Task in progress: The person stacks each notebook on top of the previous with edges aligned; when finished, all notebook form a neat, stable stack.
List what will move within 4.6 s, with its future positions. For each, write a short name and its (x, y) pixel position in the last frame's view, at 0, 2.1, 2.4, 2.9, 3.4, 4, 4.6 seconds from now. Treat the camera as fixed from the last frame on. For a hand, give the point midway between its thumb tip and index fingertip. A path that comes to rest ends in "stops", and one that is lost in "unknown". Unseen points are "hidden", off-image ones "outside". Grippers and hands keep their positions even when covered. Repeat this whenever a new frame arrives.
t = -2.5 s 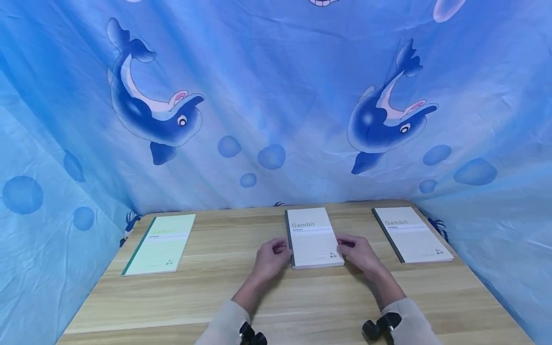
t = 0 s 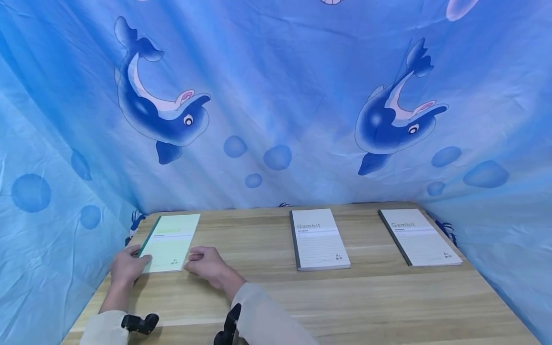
light green notebook: (168, 242) (167, 235) (169, 231) (174, 237) (191, 234) (219, 230) (254, 226)
left hand: (131, 254) (127, 249) (129, 245) (135, 248) (153, 247) (184, 243) (222, 238)
right hand: (178, 262) (182, 259) (186, 254) (190, 246) (208, 246) (238, 240) (274, 235)

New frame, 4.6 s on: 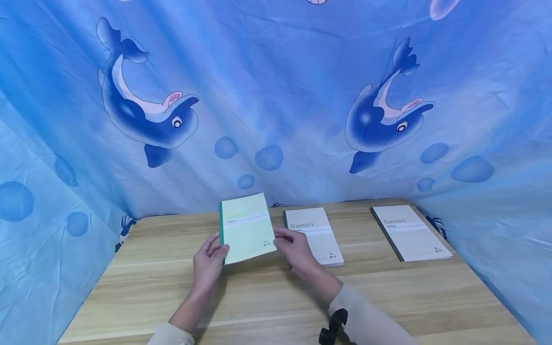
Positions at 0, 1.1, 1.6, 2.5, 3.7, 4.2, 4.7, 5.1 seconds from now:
light green notebook: (247, 227) (314, 236) (321, 238) (323, 230) (323, 228) (318, 229) stops
left hand: (215, 241) (283, 248) (287, 250) (289, 258) (290, 259) (291, 257) (327, 240) (368, 250)
right hand: (268, 236) (333, 243) (336, 248) (332, 255) (331, 255) (335, 255) (383, 231) (423, 228)

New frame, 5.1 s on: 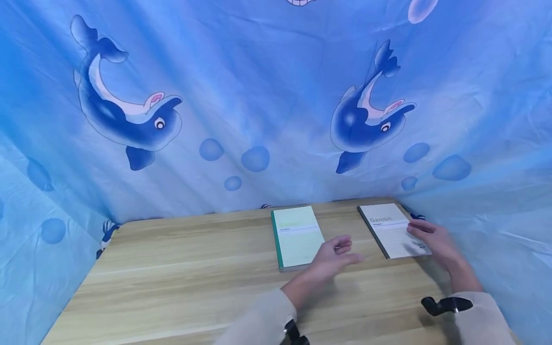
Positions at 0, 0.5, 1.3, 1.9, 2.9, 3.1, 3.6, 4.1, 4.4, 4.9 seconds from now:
white notebook with dark spine: (393, 230) (393, 230) (387, 228) (382, 230) (363, 222) (353, 221) (326, 218) (307, 225) (304, 232) (300, 234)
left hand: (354, 249) (374, 246) (375, 250) (375, 250) (349, 240) (336, 240) (303, 239) (282, 245) (278, 251) (275, 255)
right hand: (407, 225) (423, 232) (417, 238) (410, 241) (385, 237) (377, 233) (352, 227) (332, 233) (326, 238) (322, 242)

